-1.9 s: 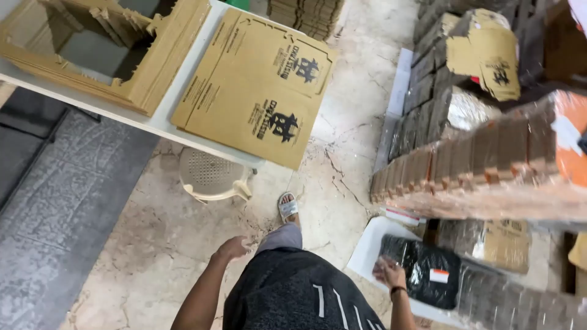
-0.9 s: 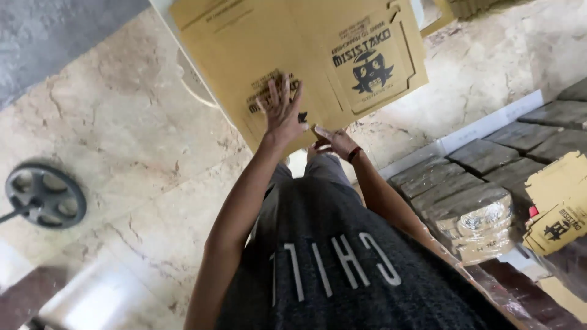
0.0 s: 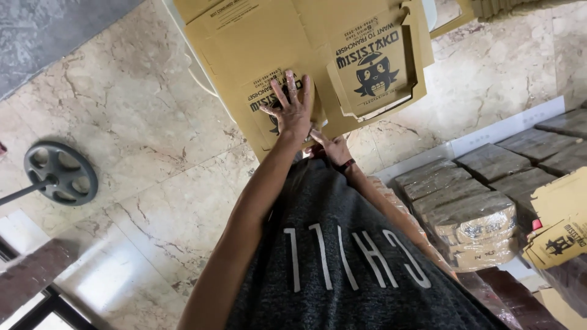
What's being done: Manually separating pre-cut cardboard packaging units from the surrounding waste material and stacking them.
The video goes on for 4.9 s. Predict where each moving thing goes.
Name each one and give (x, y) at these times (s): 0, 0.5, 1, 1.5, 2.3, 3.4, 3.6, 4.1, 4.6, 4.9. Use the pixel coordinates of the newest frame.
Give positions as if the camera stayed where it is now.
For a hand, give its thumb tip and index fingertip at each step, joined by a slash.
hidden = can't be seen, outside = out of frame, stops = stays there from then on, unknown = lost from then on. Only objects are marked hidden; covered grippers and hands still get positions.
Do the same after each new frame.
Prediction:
batch of printed die-cut cardboard sheets: (307, 48) (305, 53) (304, 54) (299, 51) (304, 43) (300, 48) (298, 48) (285, 48) (293, 52) (300, 58)
left hand: (304, 121)/(307, 77) (289, 134)/(289, 83) (281, 130)/(287, 81) (247, 121)/(256, 132) (230, 113)/(255, 125) (232, 98)/(250, 109) (236, 95)/(248, 104) (207, 97)/(224, 107) (226, 109)/(239, 109) (253, 141)/(268, 139)
right hand: (305, 134)/(309, 142) (277, 160)/(279, 168) (269, 171)/(271, 160) (267, 176)/(264, 173) (255, 122)/(274, 130) (232, 96)/(260, 100) (237, 99)/(262, 103) (219, 96)/(242, 113) (235, 89)/(253, 99) (328, 81)/(344, 101)

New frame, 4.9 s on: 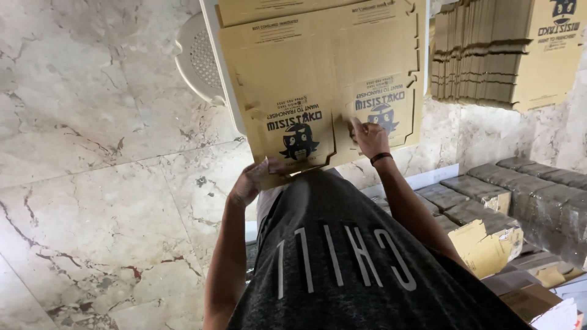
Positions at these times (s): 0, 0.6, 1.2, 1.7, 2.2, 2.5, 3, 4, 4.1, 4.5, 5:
batch of printed die-cut cardboard sheets: (328, 92) (334, 97) (338, 88) (333, 84) (336, 81) (338, 77) (336, 78) (343, 83) (341, 81) (343, 79) (350, 81)
left hand: (270, 158)/(278, 158) (266, 167)/(283, 166) (328, 96)/(313, 60) (318, 97)/(302, 58) (307, 98)/(304, 57) (307, 99)/(304, 57) (309, 93)/(308, 52) (366, 93)/(345, 102) (367, 85)/(349, 98) (358, 89)/(354, 101) (364, 85)/(369, 99)
right hand: (347, 119)/(353, 139) (346, 122)/(345, 130) (337, 114)/(332, 130) (329, 111)/(321, 122) (335, 104)/(329, 118) (351, 96)/(343, 109) (346, 108)/(339, 120) (356, 95)/(371, 104) (345, 92)/(361, 100) (350, 94)/(365, 106) (359, 84)/(366, 99)

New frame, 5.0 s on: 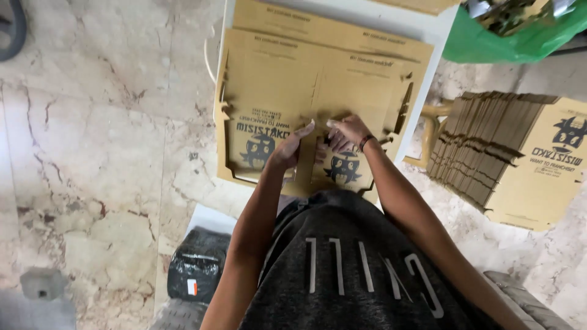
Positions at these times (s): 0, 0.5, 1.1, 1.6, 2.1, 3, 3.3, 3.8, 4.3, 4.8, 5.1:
left hand: (320, 122)/(327, 137) (318, 118)/(323, 129) (321, 121)/(321, 133) (314, 104)/(314, 121) (319, 106)/(317, 118) (315, 147)/(303, 148) (321, 159)/(313, 153) (320, 152)/(306, 149) (308, 174)/(306, 159) (321, 165)/(303, 147) (317, 165)/(298, 142)
right hand: (326, 121)/(329, 137) (304, 120)/(328, 128) (318, 111)/(328, 134) (322, 113)/(328, 134) (313, 103)/(314, 106) (376, 131)/(376, 128) (370, 148)/(397, 145) unknown

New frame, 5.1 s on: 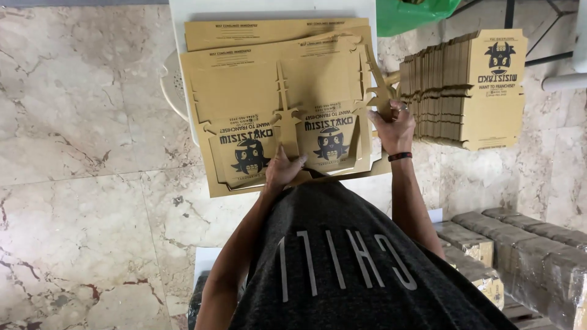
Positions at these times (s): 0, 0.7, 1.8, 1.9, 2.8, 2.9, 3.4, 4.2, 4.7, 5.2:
batch of printed die-cut cardboard sheets: (283, 114) (281, 113) (276, 129) (268, 136) (299, 128) (309, 116) (307, 114) (288, 103) stops
left hand: (307, 154)/(281, 143) (302, 165)/(285, 147) (208, 100)/(199, 94) (193, 114)/(188, 102) (278, 185)/(261, 186) (305, 175)/(292, 177) (289, 179)/(285, 176) (267, 170)/(266, 170) (363, 138)/(345, 106) (340, 135)/(347, 95)
right hand: (369, 114)/(390, 103) (356, 147)/(372, 147) (308, 193)/(302, 176) (314, 193)/(300, 175) (340, 95)/(341, 80) (345, 63)/(347, 43) (390, 149)/(382, 153) (365, 153)/(366, 151) (359, 153)/(363, 151) (366, 150)/(369, 156)

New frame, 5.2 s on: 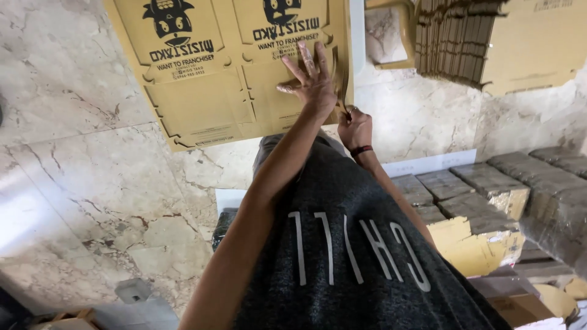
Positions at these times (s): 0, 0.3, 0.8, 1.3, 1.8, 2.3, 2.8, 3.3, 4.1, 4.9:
batch of printed die-cut cardboard sheets: (238, 62) (235, 56) (231, 54) (237, 56) (235, 56) (239, 56) (241, 56) (234, 51) (239, 55) (241, 52)
left hand: (316, 94)/(317, 42) (326, 104)/(327, 47) (319, 100)/(323, 50) (312, 100)/(325, 51) (315, 104)/(325, 58) (307, 101)/(330, 56) (285, 116)/(315, 108) (263, 119)/(306, 106) (277, 98)/(312, 102) (269, 93)/(311, 96)
right hand: (344, 114)/(347, 121) (343, 109)/(344, 108) (341, 108)/(341, 105) (354, 104)/(347, 111) (330, 110)/(346, 119) (340, 103)/(344, 119) (294, 122)/(290, 132) (285, 118)/(278, 128) (269, 124)/(267, 129) (267, 117)/(265, 130)

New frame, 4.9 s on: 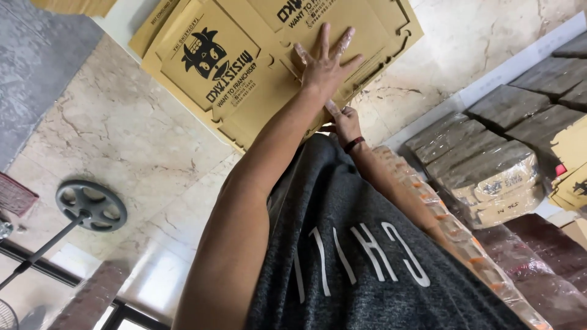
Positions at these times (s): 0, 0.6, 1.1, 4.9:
right hand: (326, 101)/(329, 115) (332, 93)/(340, 110) (334, 105)/(338, 117) unknown

